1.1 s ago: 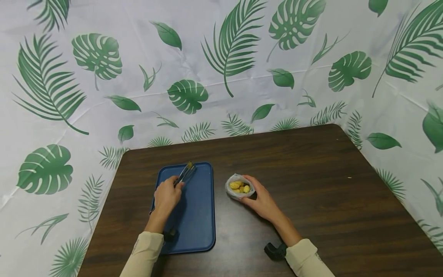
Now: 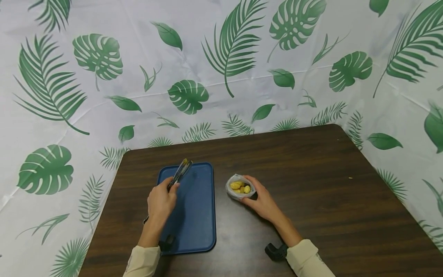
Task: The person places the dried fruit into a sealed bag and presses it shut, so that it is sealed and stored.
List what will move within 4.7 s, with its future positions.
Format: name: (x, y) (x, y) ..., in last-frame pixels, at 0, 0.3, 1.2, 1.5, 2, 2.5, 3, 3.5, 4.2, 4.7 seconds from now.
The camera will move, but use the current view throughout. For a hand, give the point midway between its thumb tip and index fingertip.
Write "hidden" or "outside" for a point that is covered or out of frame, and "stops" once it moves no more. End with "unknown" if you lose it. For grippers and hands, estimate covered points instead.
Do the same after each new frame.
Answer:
metal tongs: (170, 187) (173, 187) (184, 191) (190, 193) (201, 197) (209, 199) (214, 199) (200, 196) (185, 193) (176, 194)
yellow dried fruit piece: (188, 162) (191, 161) (205, 165) (212, 169) (225, 173) (234, 177) (240, 180) hidden hidden hidden
left hand: (178, 179) (181, 180) (193, 185) (199, 188) (212, 191) (219, 193) (224, 194) (212, 190) (195, 187) (185, 185)

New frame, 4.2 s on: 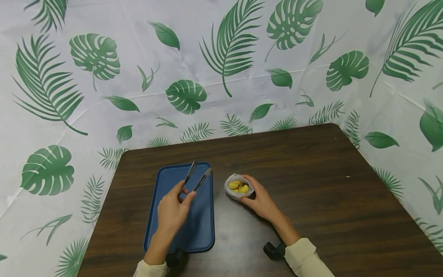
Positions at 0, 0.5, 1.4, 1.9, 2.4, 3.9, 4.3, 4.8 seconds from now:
metal tongs: (183, 193) (174, 193) (156, 195) (148, 198) (135, 209) (132, 214) stops
left hand: (193, 187) (183, 185) (165, 187) (154, 189) (141, 197) (221, 175) (232, 179) (228, 187)

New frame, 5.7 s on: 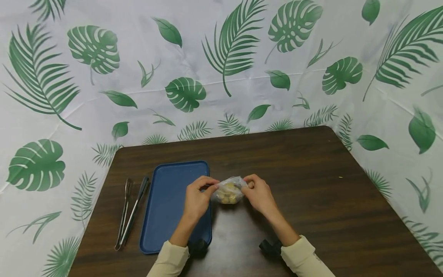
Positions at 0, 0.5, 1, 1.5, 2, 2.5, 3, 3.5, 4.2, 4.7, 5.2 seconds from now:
clear zip bag of dried fruit: (230, 191) (234, 191) (229, 191) (230, 182) (229, 177) (237, 183) (230, 186) (231, 177) (240, 189) (238, 201) (237, 206)
left hand: (222, 184) (223, 185) (216, 179) (215, 169) (211, 157) (226, 160) (212, 162) (218, 185) (221, 178) (230, 188) (232, 193)
right hand: (245, 185) (246, 187) (246, 184) (244, 190) (249, 199) (253, 192) (247, 182) (251, 172) (257, 177) (257, 191) (250, 191)

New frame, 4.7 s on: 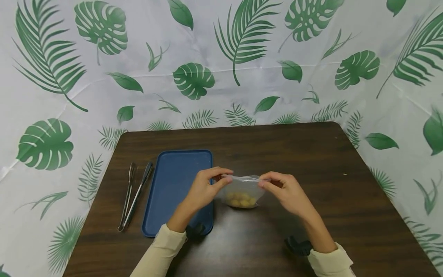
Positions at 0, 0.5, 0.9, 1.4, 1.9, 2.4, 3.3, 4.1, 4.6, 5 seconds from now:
clear zip bag of dried fruit: (242, 192) (241, 196) (242, 196) (241, 199) (240, 198) (238, 197) (238, 199) stops
left hand: (235, 178) (237, 183) (239, 184) (242, 186) (240, 183) (236, 179) (239, 184) (237, 185) (243, 187) (243, 188)
right hand: (261, 182) (255, 182) (252, 183) (246, 186) (246, 183) (248, 188) (248, 193) (252, 188) (246, 188) (244, 188)

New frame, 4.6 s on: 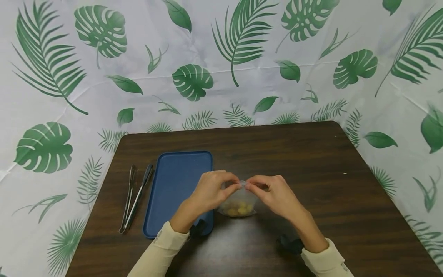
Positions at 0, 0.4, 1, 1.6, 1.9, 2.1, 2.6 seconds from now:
clear zip bag of dried fruit: (238, 200) (238, 201) (237, 200) (237, 201) (239, 204) (241, 215) hidden
left hand: (243, 187) (243, 188) (240, 189) (229, 189) (227, 193) (229, 195) unknown
right hand: (246, 187) (244, 188) (247, 190) (254, 192) (258, 196) (259, 198) unknown

